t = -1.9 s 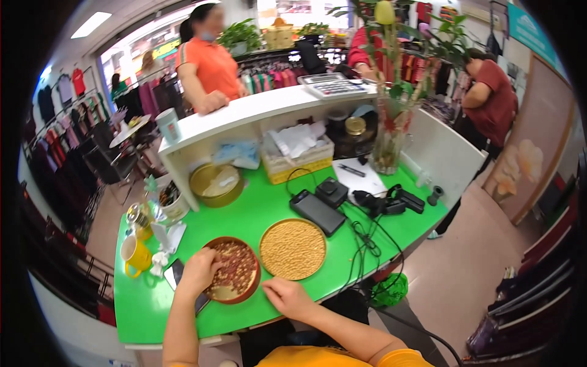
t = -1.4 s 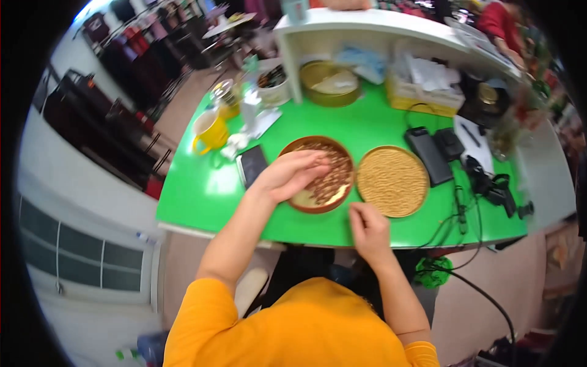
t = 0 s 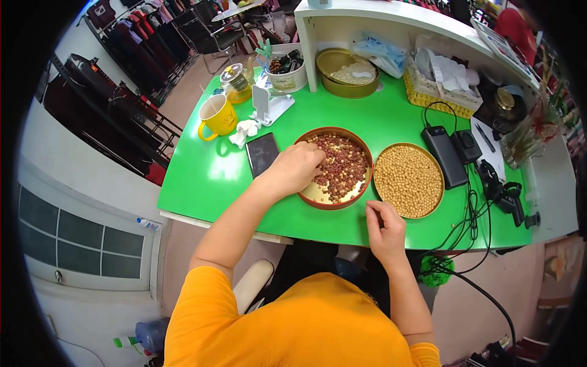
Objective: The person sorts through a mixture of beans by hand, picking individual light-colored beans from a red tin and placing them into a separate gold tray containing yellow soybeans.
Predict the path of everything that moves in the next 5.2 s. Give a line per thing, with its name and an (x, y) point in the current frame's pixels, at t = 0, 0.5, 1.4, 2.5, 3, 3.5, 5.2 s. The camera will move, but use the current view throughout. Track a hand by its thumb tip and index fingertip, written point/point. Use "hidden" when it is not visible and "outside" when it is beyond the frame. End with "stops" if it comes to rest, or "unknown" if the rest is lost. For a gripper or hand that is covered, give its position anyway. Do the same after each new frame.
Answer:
left hand: (318, 169)/(319, 163) (346, 150)/(344, 147) (352, 159)/(350, 154) (379, 155)/(372, 151) (436, 147)/(433, 146) (479, 224)/(472, 225) (280, 96)/(284, 99)

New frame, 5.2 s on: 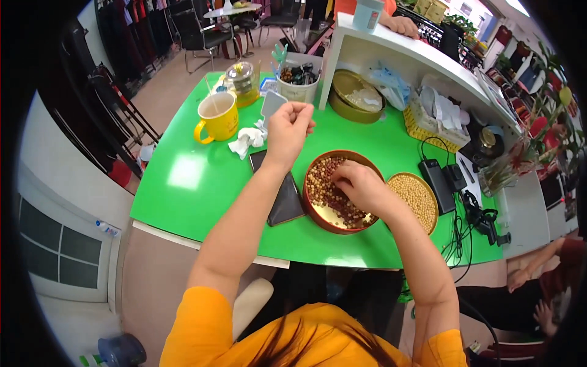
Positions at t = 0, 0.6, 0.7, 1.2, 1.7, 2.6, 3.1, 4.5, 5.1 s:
left hand: (317, 102)/(318, 106) (316, 110)/(315, 114) (319, 113)/(319, 117) (317, 121)/(317, 124) (343, 105)/(343, 107) (331, 120)/(328, 124) (330, 125)/(327, 127) (341, 123)/(336, 125) (356, 122)/(353, 121)
right hand: (341, 182)/(337, 177) (341, 181)/(340, 178) (337, 184)/(336, 181) (322, 186)/(320, 183) (356, 176)/(354, 173) (377, 168)/(374, 171) (340, 193)/(341, 188) (477, 126)/(480, 128) (487, 143)/(487, 137)

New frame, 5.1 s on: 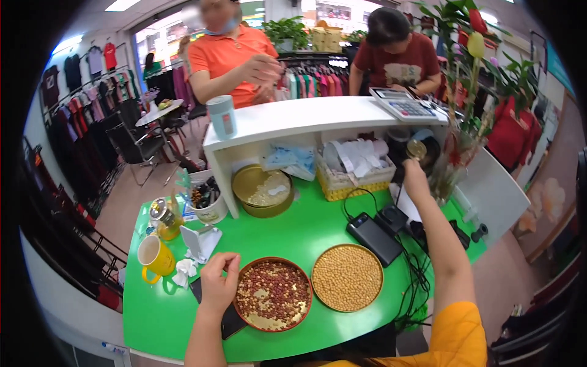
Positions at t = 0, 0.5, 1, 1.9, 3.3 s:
black pen: hidden (393, 183) (353, 107) hidden hidden
left hand: (237, 260)/(236, 259) (234, 266)/(232, 265) (236, 271)/(234, 269) (220, 274)/(218, 274) unknown
right hand: (406, 170)/(404, 163) (399, 185)/(404, 182) (351, 88)/(354, 90) (265, 288)/(260, 283) (284, 306)/(283, 301)

